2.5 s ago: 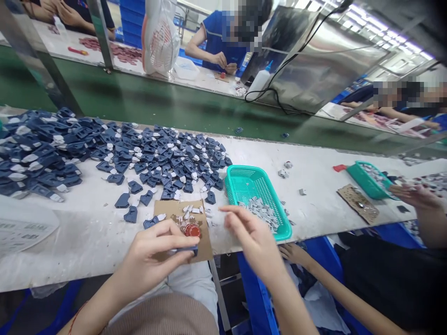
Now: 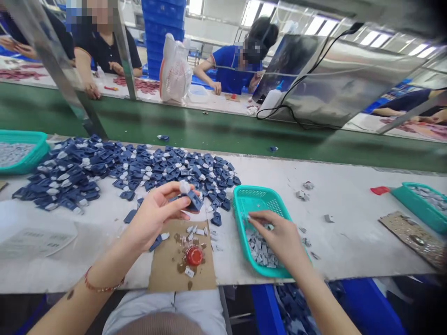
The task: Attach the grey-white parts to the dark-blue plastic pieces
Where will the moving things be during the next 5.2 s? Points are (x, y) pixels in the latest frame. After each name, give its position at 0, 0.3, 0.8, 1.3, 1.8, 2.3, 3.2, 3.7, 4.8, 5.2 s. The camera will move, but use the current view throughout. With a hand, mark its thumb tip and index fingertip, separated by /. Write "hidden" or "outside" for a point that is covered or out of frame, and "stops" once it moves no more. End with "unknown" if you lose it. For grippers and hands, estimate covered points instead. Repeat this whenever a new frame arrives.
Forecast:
dark-blue plastic piece with white tip: (192, 197) (167, 256) (170, 265) (186, 256) (186, 257) (190, 260) (188, 256) (185, 185) (157, 141) (157, 141)
dark-blue plastic piece with white tip: (273, 149) (273, 149) (273, 149) (273, 149) (273, 149) (273, 149) (273, 149) (273, 149) (218, 139) (221, 136)
small grey-white part: (248, 218) (209, 252) (189, 255) (189, 256) (181, 261) (183, 265) (192, 255) hidden hidden hidden
left hand: (193, 198)/(193, 191) (165, 259)/(165, 251) (164, 268)/(168, 260) (179, 263)/(176, 252) (180, 262)/(178, 253) (182, 264)/(179, 259) (189, 261)/(197, 254) (191, 178)/(193, 174) (219, 141)/(217, 138) (226, 140)/(220, 136)
right hand: (250, 219)/(247, 216) (212, 251)/(211, 250) (194, 254)/(190, 257) (186, 258)/(189, 253) (180, 265)/(181, 262) (179, 247)/(170, 247) (255, 221)/(251, 217) (256, 215)/(248, 212) (259, 216)/(253, 219) (256, 213)/(253, 215)

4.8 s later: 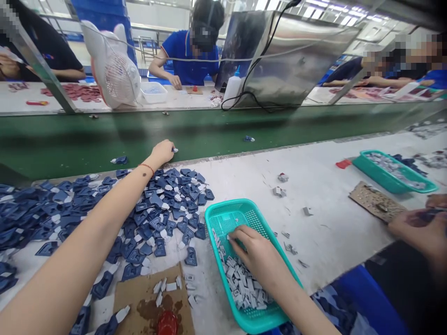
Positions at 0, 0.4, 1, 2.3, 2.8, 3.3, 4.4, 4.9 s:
dark-blue plastic piece with white tip: (173, 150) (161, 161) outside outside outside outside hidden (111, 154)
small grey-white part: (228, 237) (222, 247) outside outside outside outside hidden hidden
left hand: (179, 148)/(178, 145) (173, 161)/(169, 153) outside outside outside outside (102, 225)/(111, 210) (133, 150)/(131, 148)
right hand: (234, 238)/(228, 243) (226, 250)/(223, 248) outside outside outside outside (244, 244)/(238, 239) (241, 240)/(238, 238)

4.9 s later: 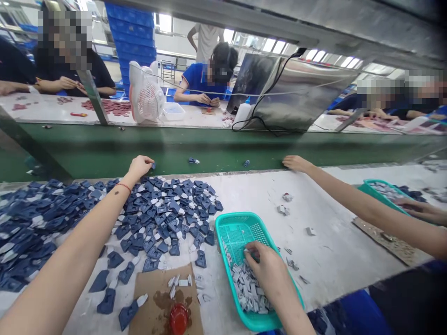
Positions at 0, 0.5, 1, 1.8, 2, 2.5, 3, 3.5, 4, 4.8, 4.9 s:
dark-blue plastic piece with white tip: (193, 161) (190, 159) (188, 160) (131, 314) (122, 328) outside outside outside outside outside outside
small grey-white part: hidden hidden hidden (234, 255) (212, 277) (171, 321) (165, 323) outside outside outside outside
left hand: (156, 161)/(154, 159) (192, 160)/(191, 156) (189, 163)/(187, 159) (141, 306)/(142, 293) (135, 318)/(136, 306) outside/(137, 326) outside/(139, 328) outside/(146, 328) outside/(143, 333) outside outside
right hand: (247, 250)/(244, 249) (239, 246)/(241, 254) (240, 254)/(234, 260) (236, 257)/(235, 258) (217, 281)/(214, 277) (178, 323)/(171, 324) (170, 322)/(165, 329) outside/(159, 333) outside (153, 320)/(142, 314) (155, 319)/(145, 311)

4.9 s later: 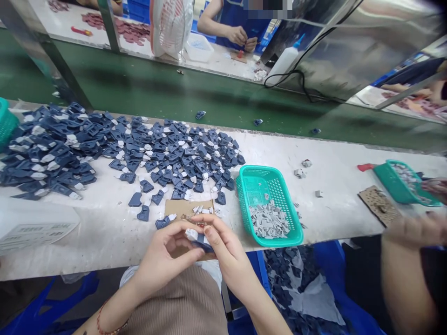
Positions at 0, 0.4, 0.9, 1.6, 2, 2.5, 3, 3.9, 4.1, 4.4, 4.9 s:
dark-blue plastic piece with white tip: (198, 238) (206, 231) (174, 121) (88, 97) (88, 97) (88, 97) (88, 97) (88, 97) (88, 97) (88, 97) hidden
dark-blue plastic piece with white tip: (200, 114) (200, 114) (200, 114) (175, 102) (181, 83) (183, 182) (179, 222) (180, 237) (183, 236) (188, 236) (201, 234)
small grey-white part: hidden hidden hidden hidden hidden hidden (261, 193) (203, 232) (202, 232) (205, 234) (209, 237)
left hand: (204, 248)/(203, 235) (203, 233)/(212, 229) (173, 124)/(171, 123) (179, 101)/(176, 98) (183, 87)/(183, 86) (183, 180)/(179, 176) (181, 222)/(178, 218) (180, 240)/(180, 233) (182, 239)/(182, 232) (188, 237)/(187, 231) (203, 238)/(199, 228)
right hand: (205, 225)/(191, 220) (255, 202)/(247, 201) (273, 193)/(265, 189) (269, 192)/(264, 195) (268, 194)/(260, 196) (266, 198)/(261, 196) (261, 197)/(258, 192) (208, 235)/(202, 237) (208, 234)/(201, 236) (209, 235)/(204, 234) (210, 238)/(208, 233)

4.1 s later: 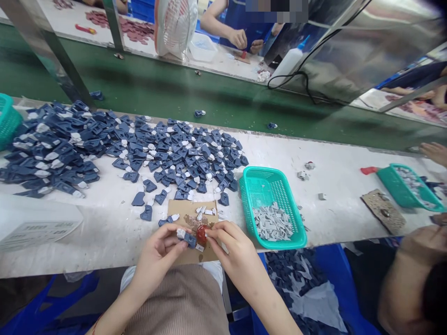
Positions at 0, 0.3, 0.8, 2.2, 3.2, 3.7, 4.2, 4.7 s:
dark-blue plastic piece with white tip: (187, 237) (192, 238) (206, 236) (207, 233) (104, 94) (104, 94) (104, 94) hidden
dark-blue plastic piece with white tip: (200, 113) (200, 113) (200, 113) (200, 113) (145, 98) (148, 73) (197, 125) (181, 215)
small grey-white part: (206, 234) (209, 235) (214, 239) (216, 233) hidden hidden hidden hidden
left hand: (186, 240)/(186, 233) (192, 239)/(191, 232) (207, 239)/(203, 229) (215, 237)/(224, 227) (148, 103)/(143, 102) (156, 82)/(150, 78) (193, 128)/(194, 118) (177, 213)/(173, 204)
right hand: (211, 236)/(205, 238) (213, 236)/(208, 236) (216, 240)/(213, 235) (222, 220)/(201, 212) (269, 205)/(264, 208) (268, 197)/(261, 197) (261, 202)/(254, 204) (257, 199)/(252, 196)

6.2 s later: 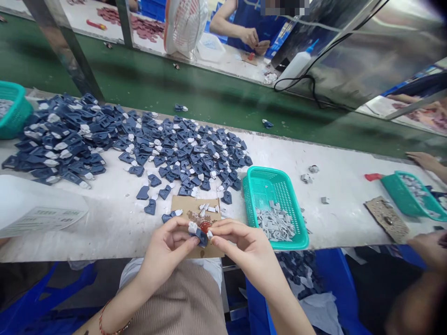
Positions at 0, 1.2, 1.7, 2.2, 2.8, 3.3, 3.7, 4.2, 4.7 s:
dark-blue plastic piece with white tip: (198, 233) (200, 233) (207, 227) (203, 60) (188, 79) (178, 76) stops
dark-blue plastic piece with white tip: (181, 108) (181, 108) (181, 108) (181, 108) (181, 108) (163, 63) hidden hidden hidden
dark-blue plastic piece with white tip: (267, 123) (267, 123) (267, 123) (267, 123) (267, 123) (267, 123) (267, 123) (274, 77) (285, 92)
small grey-white part: hidden hidden hidden hidden hidden hidden (278, 200) (285, 208) (281, 210)
left hand: (200, 236)/(193, 229) (206, 237)/(200, 233) (208, 231)/(224, 227) (178, 97)/(175, 97) (157, 96)/(157, 99) (143, 88)/(139, 81) (194, 96)/(190, 94) (214, 113)/(209, 110) (204, 127)/(200, 122)
right hand: (212, 236)/(209, 235) (208, 222)/(191, 220) (224, 209)/(200, 208) (308, 196)/(283, 195) (286, 197)/(277, 196) (278, 206)/(269, 204) (283, 201)/(273, 200) (284, 206)/(278, 204) (285, 213)/(277, 207)

